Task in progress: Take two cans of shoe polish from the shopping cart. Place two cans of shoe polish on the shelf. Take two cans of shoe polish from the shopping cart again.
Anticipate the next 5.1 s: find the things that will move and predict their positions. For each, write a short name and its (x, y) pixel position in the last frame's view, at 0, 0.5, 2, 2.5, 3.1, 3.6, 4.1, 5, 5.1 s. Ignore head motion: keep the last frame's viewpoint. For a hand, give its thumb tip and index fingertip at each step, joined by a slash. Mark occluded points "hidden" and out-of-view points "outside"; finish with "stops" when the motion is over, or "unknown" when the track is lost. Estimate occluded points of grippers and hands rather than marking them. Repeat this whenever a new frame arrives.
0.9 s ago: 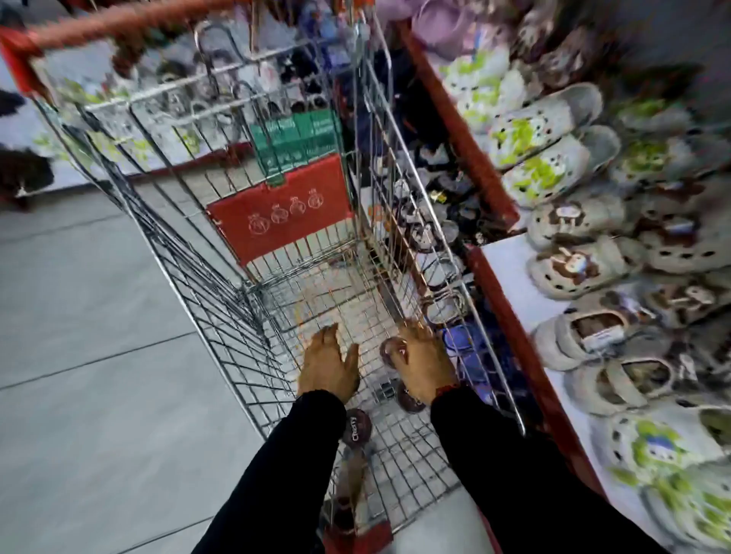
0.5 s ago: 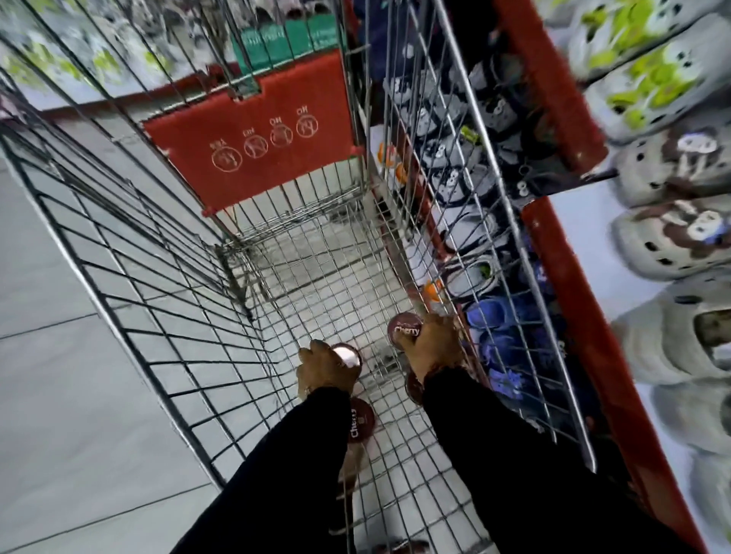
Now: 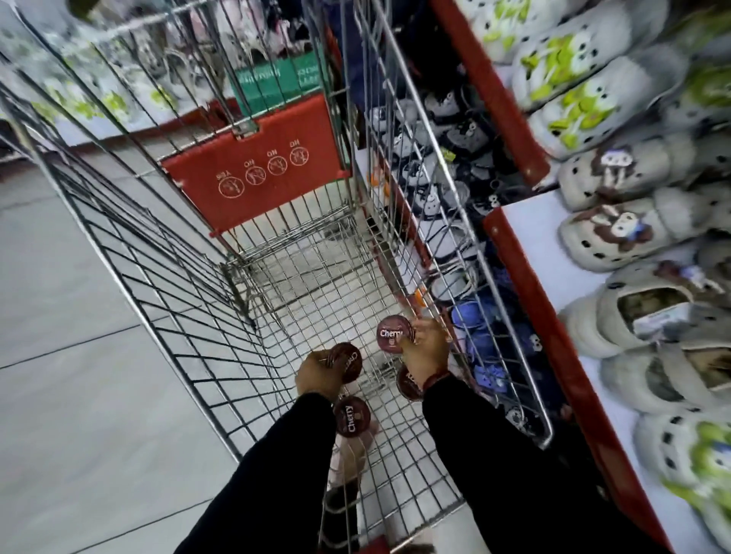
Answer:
round maroon Cherry shoe polish tin: (346, 362) (381, 361) hidden hidden hidden hidden hidden hidden hidden
round maroon Cherry shoe polish tin: (395, 334) (492, 354) hidden hidden hidden hidden hidden hidden hidden
round maroon Cherry shoe polish tin: (352, 416) (352, 416) (352, 416) (352, 416) (352, 416) (352, 416) (352, 416) (354, 401) (357, 396)
left hand: (347, 355)/(335, 362) (373, 373)/(356, 358) unknown
right hand: (400, 341)/(414, 329) (508, 395)/(520, 362) unknown

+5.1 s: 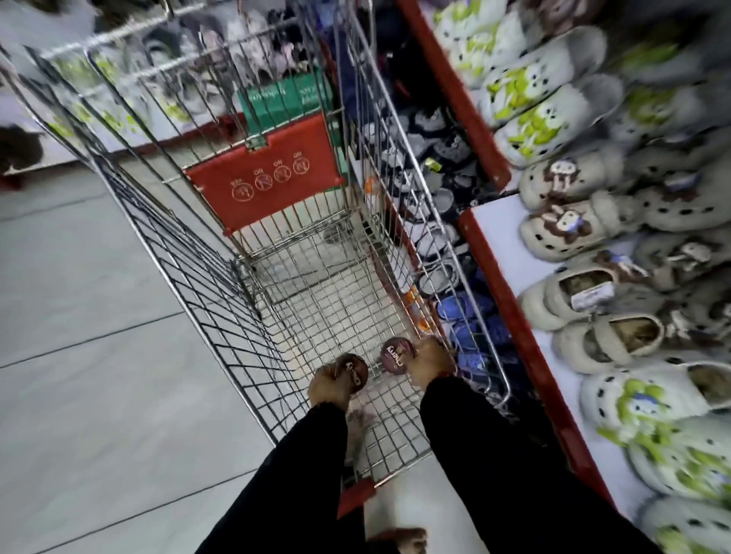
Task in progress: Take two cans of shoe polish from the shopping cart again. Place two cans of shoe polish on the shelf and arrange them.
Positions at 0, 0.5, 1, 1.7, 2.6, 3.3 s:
round maroon Cherry shoe polish tin: (351, 372) (406, 401) outside hidden hidden hidden
round maroon Cherry shoe polish tin: (397, 355) (473, 373) hidden hidden hidden hidden
left hand: (351, 370)/(345, 375) (399, 399)/(402, 413) outside unknown
right hand: (407, 354)/(414, 349) (498, 394)/(500, 375) unknown

